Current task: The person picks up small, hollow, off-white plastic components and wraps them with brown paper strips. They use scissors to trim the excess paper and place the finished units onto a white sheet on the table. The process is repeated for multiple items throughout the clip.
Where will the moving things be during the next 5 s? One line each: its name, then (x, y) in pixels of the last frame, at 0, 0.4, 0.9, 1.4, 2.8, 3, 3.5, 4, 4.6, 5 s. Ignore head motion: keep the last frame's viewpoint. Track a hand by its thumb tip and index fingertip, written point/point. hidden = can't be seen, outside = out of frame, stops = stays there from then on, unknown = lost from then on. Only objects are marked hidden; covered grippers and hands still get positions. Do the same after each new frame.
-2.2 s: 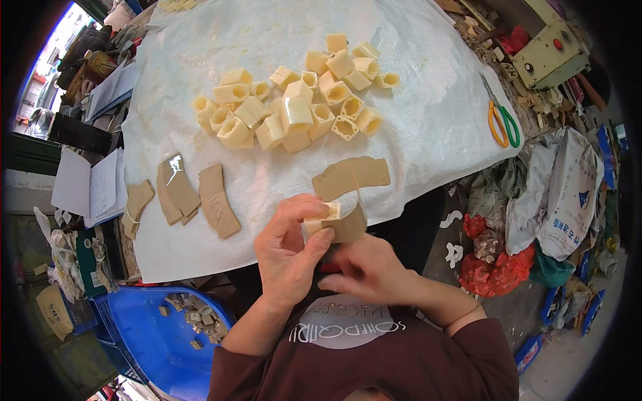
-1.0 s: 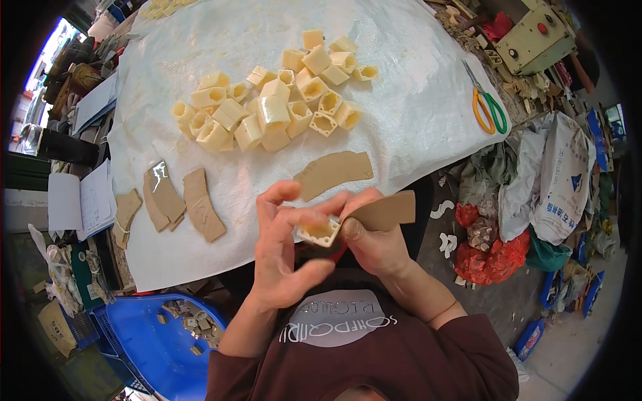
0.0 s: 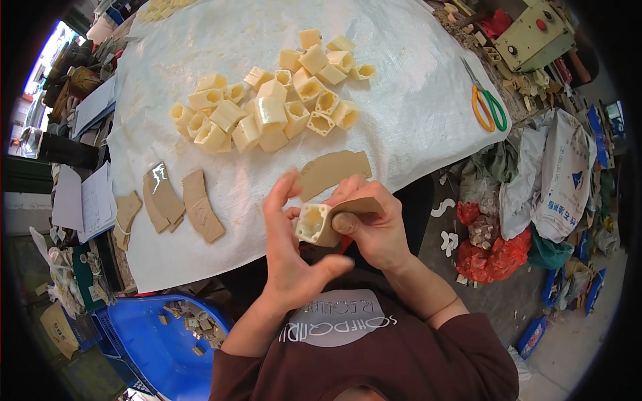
hollow off-white plastic component: (315, 224) (317, 219) (325, 231) (318, 208) (323, 220) (327, 225) (332, 231) (322, 217) (329, 217) (327, 215)
brown paper strip: (341, 213) (336, 221) (344, 231) (333, 216) (325, 222) (328, 227) (333, 234) (322, 218) (329, 218) (328, 216)
left hand: (342, 237)/(296, 185) (328, 240)/(308, 209) (335, 253)/(324, 214) (337, 228)/(309, 190) (344, 233)/(320, 208) (350, 240)/(321, 213) (358, 252)/(322, 220) (349, 224)/(311, 204) (347, 221)/(321, 210) (346, 216)/(319, 207)
right hand: (336, 220)/(339, 210) (339, 213)/(344, 203) (346, 223)/(349, 214) (338, 208)/(343, 202) (344, 229)/(350, 222) (344, 228)/(351, 225) (357, 227)/(337, 189) (353, 211)/(334, 188) (348, 213)/(333, 195) (336, 226)/(329, 192)

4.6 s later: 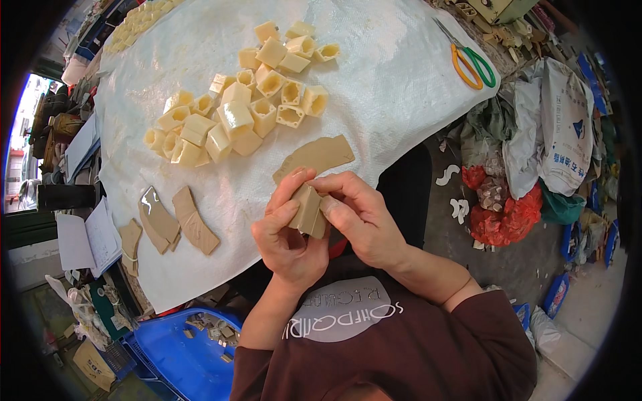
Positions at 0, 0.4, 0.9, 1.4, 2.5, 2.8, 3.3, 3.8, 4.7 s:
hollow off-white plastic component: (309, 212) (308, 210) (302, 201) (307, 217) (317, 214) (308, 217) (306, 221) (311, 223) (296, 209)
brown paper strip: (310, 213) (309, 211) (302, 202) (305, 218) (315, 217) (313, 225) (305, 216) (307, 219) (296, 204)
left hand: (332, 211)/(296, 207) (331, 206)/(296, 204) (326, 205)/(284, 194) (324, 245)/(295, 197) (322, 243)/(317, 181) (302, 235)/(318, 192) (287, 217)/(315, 197) (299, 215)/(313, 180) (235, 207)/(294, 166)
right hand: (327, 205)/(310, 188) (319, 220)/(306, 185) (306, 236)/(304, 181) (325, 225)/(307, 192) (314, 215)/(298, 200) (326, 210)/(300, 202) (316, 229)/(302, 206) (317, 234)/(306, 203) (310, 247)/(302, 194)

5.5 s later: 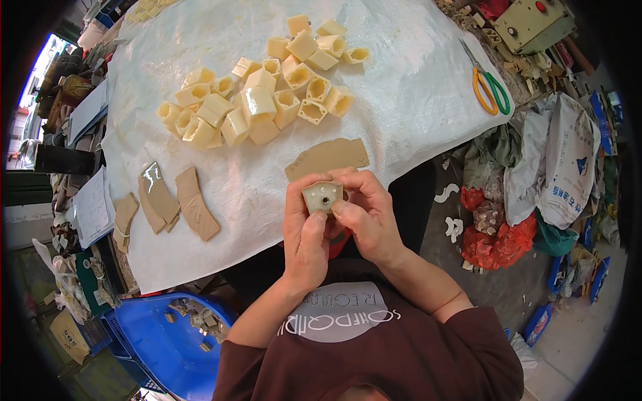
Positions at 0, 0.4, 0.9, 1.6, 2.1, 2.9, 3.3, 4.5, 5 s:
hollow off-white plastic component: (323, 196) (318, 206) (322, 213) (340, 244) (335, 226) (336, 222) (331, 209) hidden hidden
brown paper strip: (323, 190) (318, 199) (322, 208) (341, 250) (335, 228) (336, 224) (330, 211) hidden hidden
brown paper strip: (327, 157) (327, 157) (327, 157) (327, 157) (327, 157) (327, 157) (327, 157) (304, 168) (370, 119)
left hand: (319, 211)/(318, 177) (295, 204)/(319, 182) (311, 224)/(322, 193) (333, 239)/(343, 217) (327, 219)/(342, 196) (321, 201)/(339, 190) (314, 199)/(336, 194) (176, 311)/(165, 306) (306, 187)/(317, 168)
right hand: (335, 206)/(332, 188) (333, 211)/(328, 196) (346, 206)/(340, 186) (343, 224)/(346, 230) (342, 199)/(316, 200) (348, 214)/(322, 192) (354, 200)/(317, 188) (322, 168)/(323, 165) (374, 133)/(378, 129)

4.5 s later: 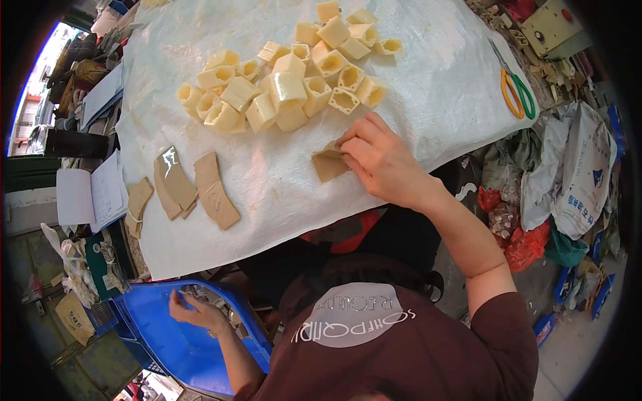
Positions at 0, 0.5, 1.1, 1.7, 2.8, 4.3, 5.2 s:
brown paper strip: (334, 158) (405, 113) (446, 127) (426, 139) (388, 169) (363, 223) (365, 214)
hollow off-white plastic component: (288, 91) (288, 91) (283, 84) (253, 141) (217, 137) (331, 231) (337, 219)
hollow off-white plastic component: (289, 69) (289, 69) (290, 74) (243, 164) (248, 168) stops
left hand: (187, 297)/(176, 291) (334, 178)/(347, 159) (276, 111)/(281, 78) (252, 145)/(251, 136) (236, 153)/(213, 107) (339, 249)/(335, 212) (354, 238)/(343, 200)
right hand: (351, 159)/(353, 156) (408, 127)/(413, 124) (446, 133)/(459, 123) (424, 147)/(437, 137) (389, 173)/(395, 157) (355, 235)/(361, 222) (359, 236)/(352, 196)

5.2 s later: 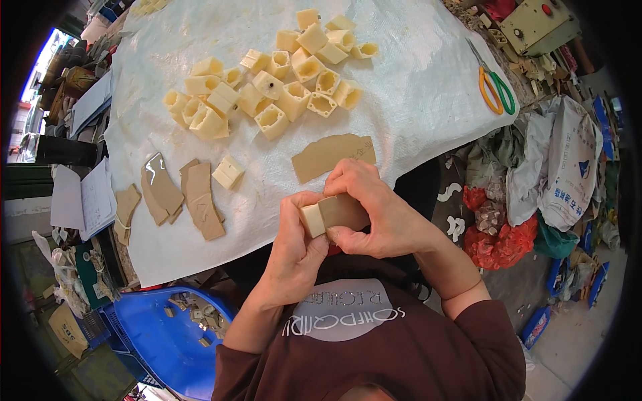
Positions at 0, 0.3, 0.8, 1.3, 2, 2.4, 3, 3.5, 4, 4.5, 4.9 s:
brown paper strip: (343, 213) (325, 203) (366, 199) (366, 199) (355, 214) (359, 200) (347, 221) (345, 213) (334, 218) (333, 218) (340, 225)
hollow off-white plastic component: (316, 219) (290, 208) (310, 220) (321, 236) (324, 237) (327, 210) (323, 232) (329, 210) (332, 217) (331, 217) (339, 224)
left hand: (333, 236)/(321, 199) (313, 217)/(297, 191) (317, 239)/(310, 219) (333, 255)/(326, 239) (333, 254)/(324, 244) (349, 239)/(302, 184) (339, 252)/(324, 212) (349, 227)/(317, 194) (353, 237)/(326, 199) (356, 232)/(323, 203) (362, 243)/(325, 214)
right hand: (339, 234)/(329, 195) (335, 248)/(343, 203) (350, 227)/(352, 209) (348, 219)/(344, 211) (343, 229)/(348, 219) (346, 211)/(359, 200) (342, 224)/(347, 218) (349, 211)/(358, 205) (340, 234)/(359, 224) (349, 224)/(364, 219) (360, 215)/(352, 194)

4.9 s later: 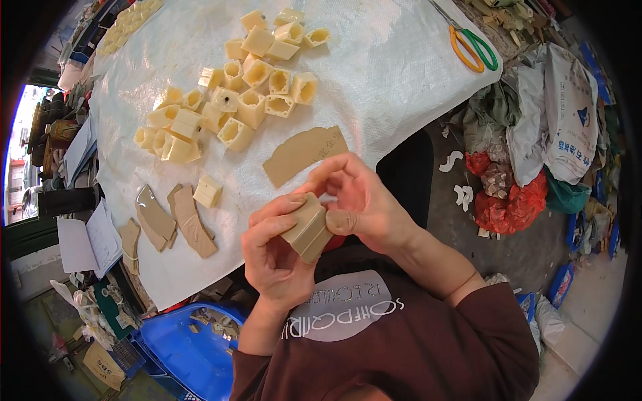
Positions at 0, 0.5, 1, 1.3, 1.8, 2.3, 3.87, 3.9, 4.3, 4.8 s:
brown paper strip: (308, 229) (298, 214) (307, 210) (306, 207) (299, 199) (299, 215) (301, 220) (301, 223) (300, 224) (303, 218)
hollow off-white plastic component: (307, 228) (297, 213) (306, 209) (305, 206) (299, 198) (302, 214) (301, 223) (302, 226) (301, 227) (303, 219)
left hand: (337, 242)/(289, 220) (327, 218)/(281, 209) (324, 209)/(292, 207) (325, 207)/(292, 206) (324, 207)/(281, 194) (314, 241)/(284, 192) (300, 239)/(309, 203) (300, 240)/(311, 205) (254, 217)/(301, 197) (301, 227)/(294, 171)
right hand: (326, 216)/(319, 194) (330, 195)/(307, 178) (323, 202)/(307, 194) (316, 217)/(302, 189) (304, 229)/(302, 176) (325, 221)/(307, 192) (315, 233)/(297, 212) (313, 234)/(296, 212) (315, 244)/(296, 210) (311, 236)/(299, 202)

